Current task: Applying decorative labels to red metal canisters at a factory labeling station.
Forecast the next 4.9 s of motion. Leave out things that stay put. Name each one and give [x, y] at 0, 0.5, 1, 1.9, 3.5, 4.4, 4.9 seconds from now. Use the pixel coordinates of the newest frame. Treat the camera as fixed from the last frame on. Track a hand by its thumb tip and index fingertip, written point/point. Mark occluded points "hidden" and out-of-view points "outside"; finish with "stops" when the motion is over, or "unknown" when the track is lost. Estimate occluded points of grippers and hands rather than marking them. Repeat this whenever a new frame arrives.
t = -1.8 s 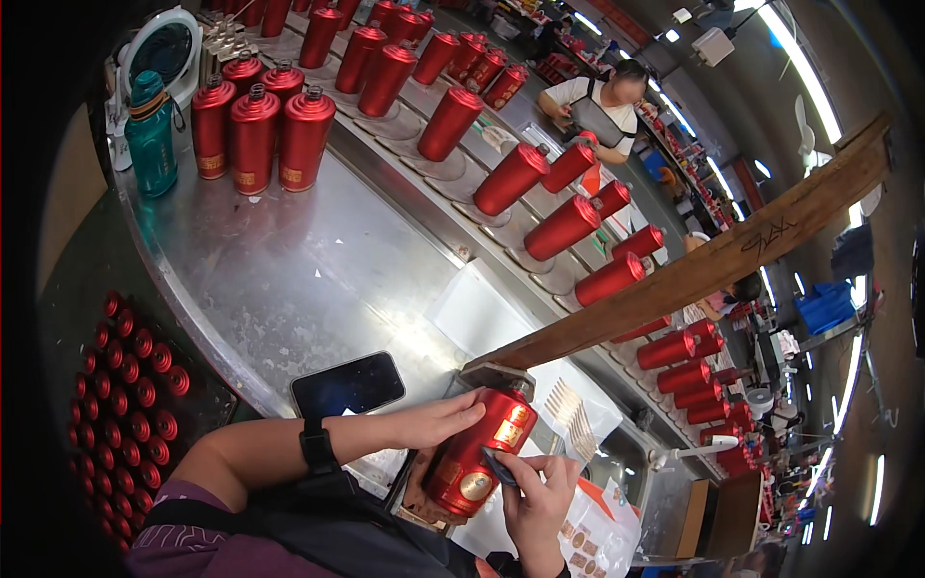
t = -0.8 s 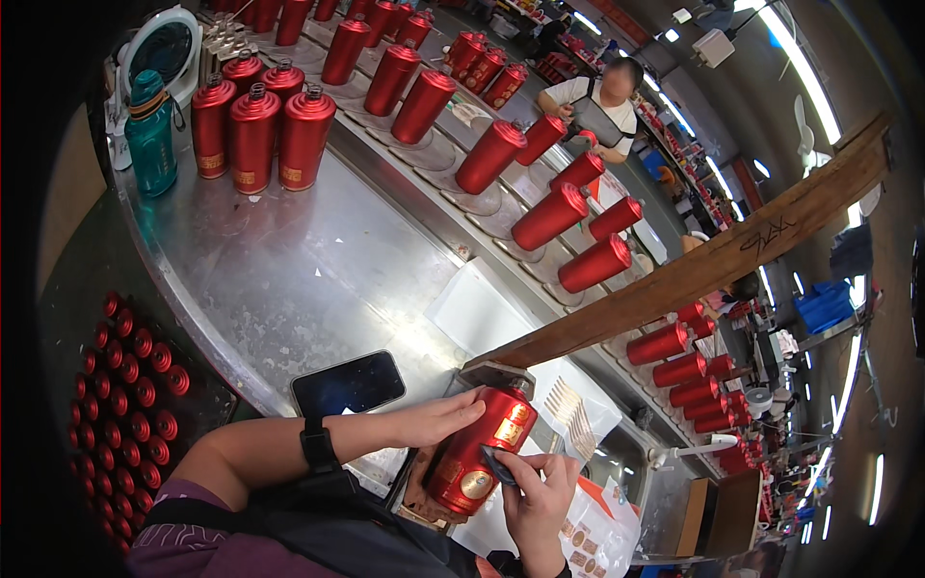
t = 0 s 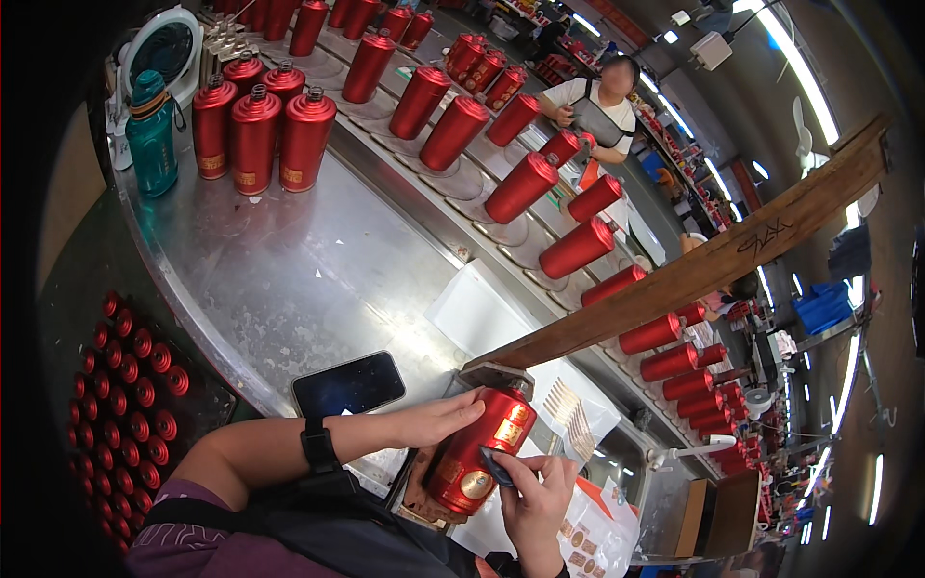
red metal canister with gold label: [481, 449] [463, 438] [456, 430] hidden [423, 397] stops
dark blue squeegee card: [496, 467] [476, 455] [467, 449] [481, 403] hidden hidden [468, 377]
left hand: [483, 405]/[497, 392] [467, 391]/[485, 380] [458, 382]/[475, 373] unknown
right hand: [504, 479]/[501, 456] [486, 470]/[481, 443] [474, 464]/[470, 437] [467, 402]/[475, 391] unknown

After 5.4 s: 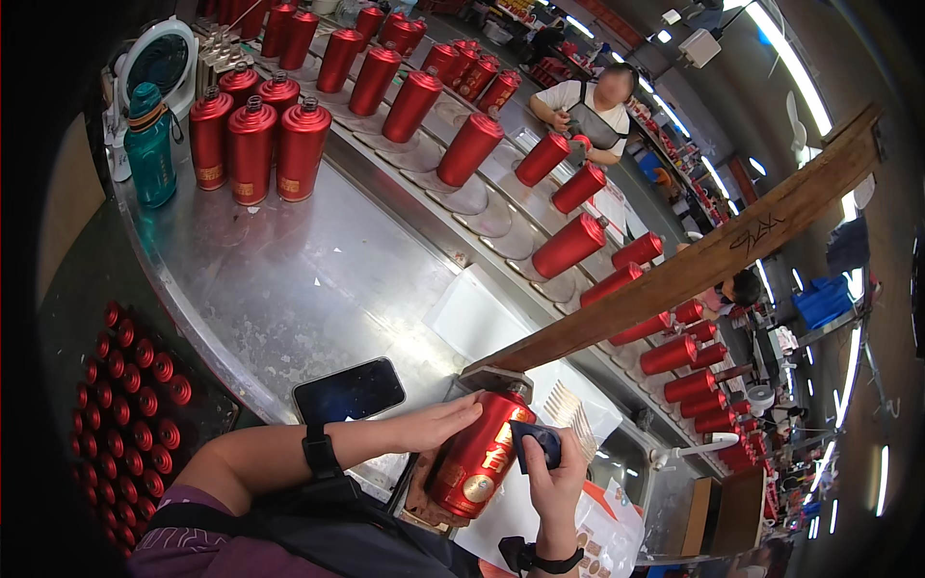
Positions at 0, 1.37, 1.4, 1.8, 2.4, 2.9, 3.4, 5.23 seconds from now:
red metal canister with gold label: [483, 454] [476, 450] [476, 450] [476, 449] [474, 446] [473, 447] [470, 445] [463, 439]
dark blue squeegee card: hidden [532, 441] [531, 440] [531, 439] [531, 438] [532, 437] [530, 434] [503, 412]
left hand: [479, 407]/[491, 394] [474, 404]/[489, 391] [474, 404]/[489, 391] [473, 403]/[488, 390] [474, 402]/[488, 390] [473, 406]/[486, 388] [473, 455]/[493, 384] [466, 462]/[465, 366]

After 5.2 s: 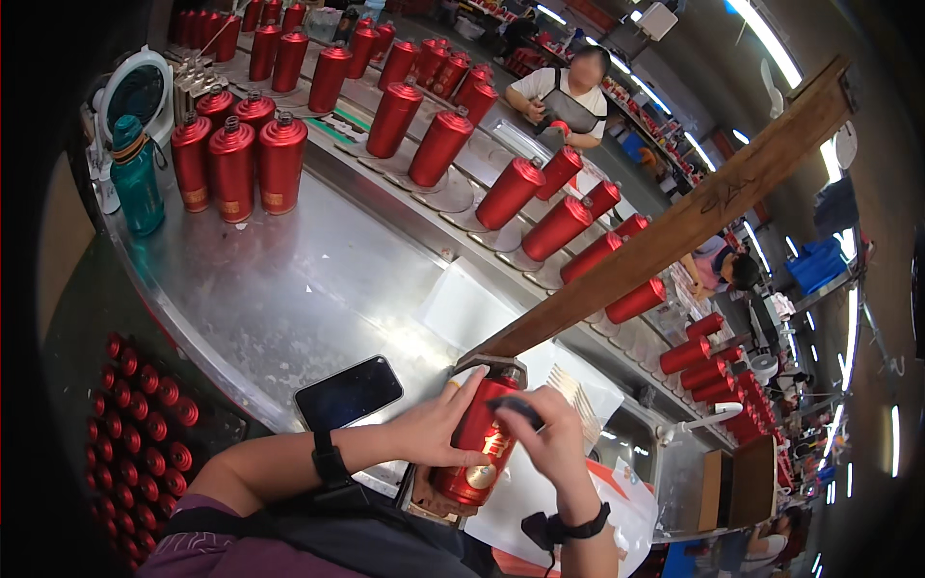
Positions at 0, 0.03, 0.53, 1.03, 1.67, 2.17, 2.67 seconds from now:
dark blue squeegee card: [517, 412] [525, 401] [530, 401] [487, 443] [566, 456] outside hidden
left hand: [485, 463]/[474, 369] [485, 464]/[475, 369] [482, 464]/[467, 366] [465, 447]/[460, 361] [462, 444]/[472, 366] [447, 507]/[465, 456] [423, 520]/[431, 483]
right hand: [521, 402]/[527, 390] [514, 405]/[519, 394] [517, 403]/[523, 389] [486, 452]/[484, 430] [561, 459]/[574, 450] outside outside

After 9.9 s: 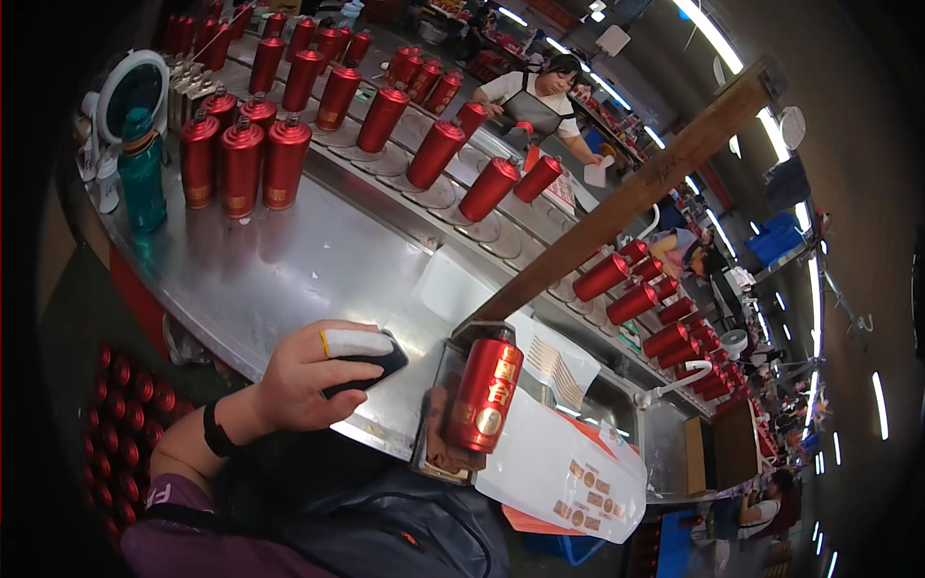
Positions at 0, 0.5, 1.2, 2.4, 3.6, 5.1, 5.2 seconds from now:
left hand: [366, 396]/[375, 372] [421, 362]/[428, 347] [558, 529]/[575, 516] [497, 491]/[507, 481] [502, 476]/[513, 465] [497, 433]/[503, 372] [496, 431]/[503, 371]

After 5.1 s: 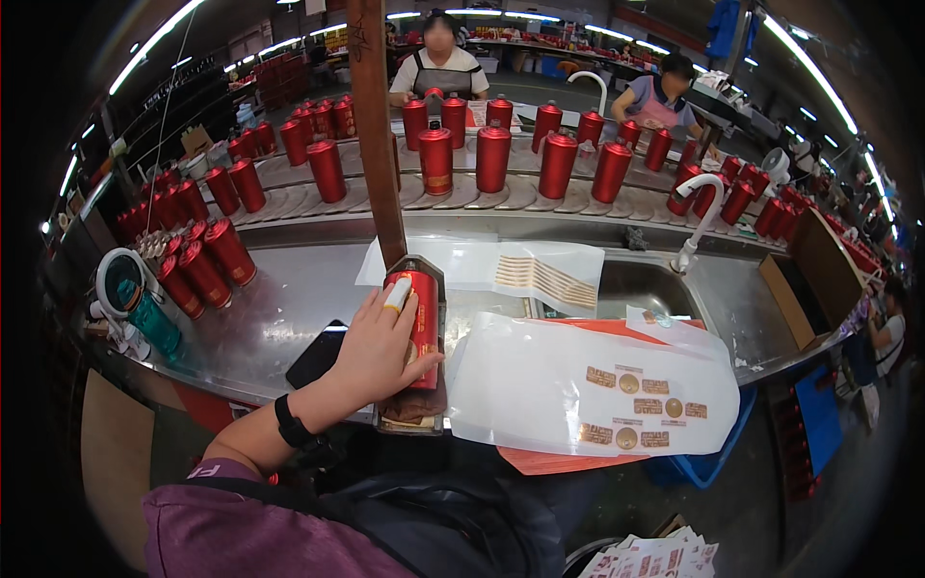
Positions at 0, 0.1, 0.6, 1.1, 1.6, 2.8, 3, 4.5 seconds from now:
left hand: [439, 360]/[412, 296] [438, 359]/[412, 295] [437, 355]/[422, 294] [435, 356]/[429, 304] [435, 358]/[428, 308] [433, 360]/[431, 318] stops

